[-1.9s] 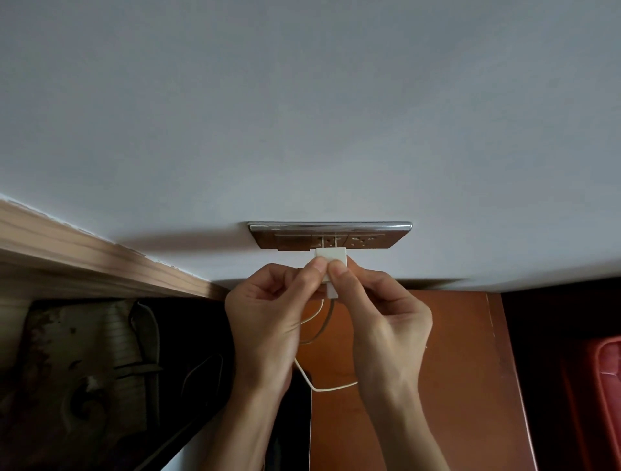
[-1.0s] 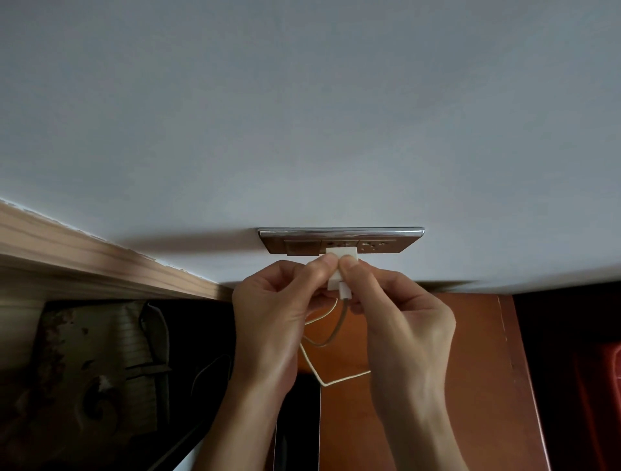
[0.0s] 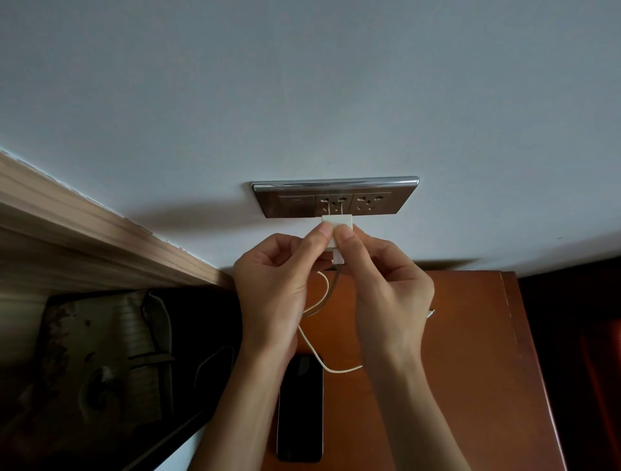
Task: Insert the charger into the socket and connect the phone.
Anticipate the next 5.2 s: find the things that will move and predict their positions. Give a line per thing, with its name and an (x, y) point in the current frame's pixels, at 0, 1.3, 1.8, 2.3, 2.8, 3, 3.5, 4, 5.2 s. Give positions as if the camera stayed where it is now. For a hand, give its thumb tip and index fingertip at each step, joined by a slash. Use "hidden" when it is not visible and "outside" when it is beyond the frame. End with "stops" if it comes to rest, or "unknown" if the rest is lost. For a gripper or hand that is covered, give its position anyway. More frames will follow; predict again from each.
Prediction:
white charger plug: (337, 228) (337, 220) (376, 225) (376, 217) (376, 218) (376, 215) stops
white charging cable: (325, 368) (327, 353) (371, 369) (369, 340) (375, 341) (378, 342) (375, 333) (373, 352) (350, 404)
left hand: (323, 227)/(316, 254) (325, 220)/(312, 238) (364, 229)/(358, 224) (365, 217)/(373, 224) (366, 216)/(376, 224) (365, 207)/(374, 219) (363, 201)/(367, 216) (340, 214)/(358, 222) (342, 434)/(333, 410)
right hand: (345, 232)/(341, 236) (348, 222)/(341, 227) (387, 234)/(383, 229) (390, 221)/(384, 222) (384, 218)/(381, 221) (387, 211)/(380, 214) (383, 204)/(379, 208) (392, 214)/(383, 211) outside

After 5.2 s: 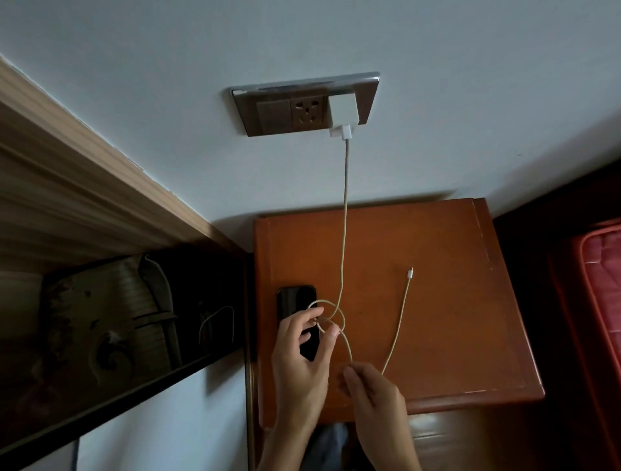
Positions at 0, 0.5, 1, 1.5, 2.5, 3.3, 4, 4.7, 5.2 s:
white charging cable: (340, 306) (335, 355) (311, 401) (404, 386) (250, 361) (249, 286) (249, 277) (249, 272) (249, 269)
left hand: (334, 327)/(325, 309) (339, 387)/(325, 362) (323, 447)/(304, 418) (326, 449)/(327, 422) (234, 388)/(231, 372) (281, 354)/(284, 342) (324, 330)/(274, 300) (319, 337)/(276, 308) (320, 337)/(277, 315)
right hand: (345, 373)/(334, 375) (355, 469)/(357, 470) outside outside outside (338, 418)/(325, 407) (310, 379)/(305, 397) (312, 372)/(303, 374) (322, 363)/(331, 377)

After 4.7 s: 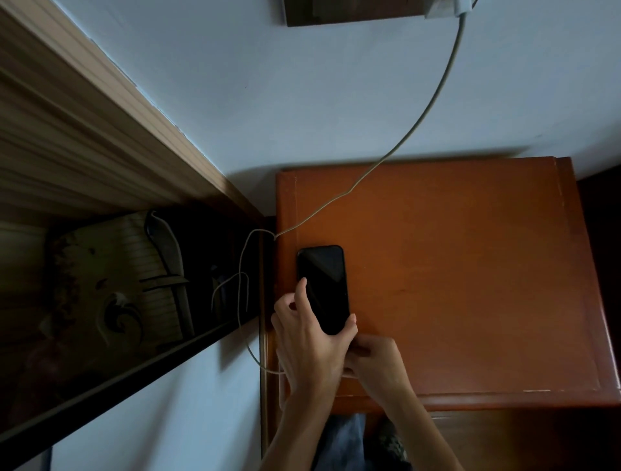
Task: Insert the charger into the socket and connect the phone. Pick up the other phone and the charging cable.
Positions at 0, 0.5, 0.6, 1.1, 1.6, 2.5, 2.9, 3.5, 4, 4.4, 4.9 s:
white charging cable: (273, 235) (274, 232) (274, 232) (328, 179) stops
left hand: (355, 316)/(305, 280) (356, 316)/(304, 288) (354, 315)/(304, 287) (335, 319)/(310, 294) (331, 324)/(315, 298) unknown
right hand: (343, 355)/(334, 358) (358, 347)/(371, 366) (354, 343)/(350, 345) (341, 333)/(348, 326) (345, 331)/(356, 331) unknown

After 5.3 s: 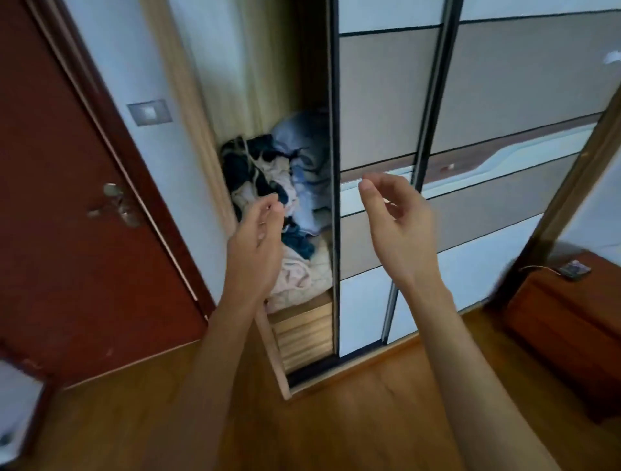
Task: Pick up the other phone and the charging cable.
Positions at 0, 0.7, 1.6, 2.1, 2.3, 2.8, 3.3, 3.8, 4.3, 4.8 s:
left hand: (275, 204)/(284, 198) outside unknown
right hand: (367, 180)/(359, 181) outside unknown

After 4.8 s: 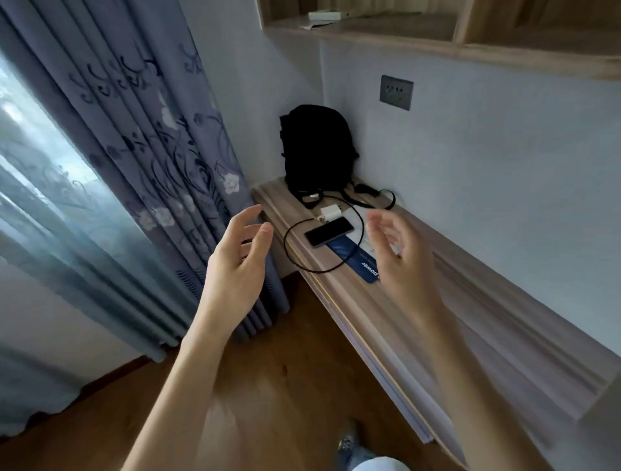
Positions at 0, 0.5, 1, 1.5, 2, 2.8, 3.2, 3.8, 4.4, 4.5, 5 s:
phone in a grey patterned case: (329, 231) (329, 231) (333, 227) (339, 239) (339, 222) (346, 115) (350, 121) (354, 108) (339, 99) (337, 100) (356, 126)
black cable with white adapter: (340, 214) (340, 214) (358, 233) (356, 247) (362, 225) (354, 152) (361, 145) (367, 132) (362, 161) (363, 163) (394, 152)
left hand: (263, 225)/(260, 203) (301, 195)/(302, 185) (323, 222)/(325, 217) (332, 242)/(332, 217) (338, 211)/(335, 215) (331, 99)/(345, 102) (331, 94)/(356, 109) (335, 82)/(360, 97) (325, 78)/(340, 89) (324, 79)/(340, 91) (349, 108)/(352, 118)
right hand: (372, 223)/(366, 210) (352, 198)/(352, 195) (346, 244)/(354, 243) (345, 254)/(350, 256) (352, 214)/(359, 210) (364, 109)/(363, 109) (379, 76)/(372, 77) (357, 118)/(359, 129) (360, 172)/(356, 186) (360, 171)/(358, 182) (376, 126)/(373, 144)

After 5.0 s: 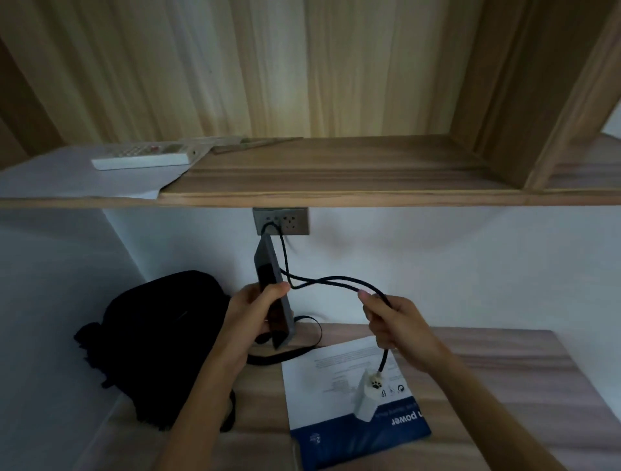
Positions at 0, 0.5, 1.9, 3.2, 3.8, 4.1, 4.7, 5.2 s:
phone in a grey patterned case: (274, 289) (400, 308) outside hidden hidden hidden hidden hidden
black cable with white adapter: (369, 301) (510, 355) hidden hidden hidden hidden hidden hidden
left hand: (288, 284)/(286, 290) (416, 313)/(408, 308) outside unknown
right hand: (359, 293)/(378, 319) (524, 316)/(513, 345) unknown

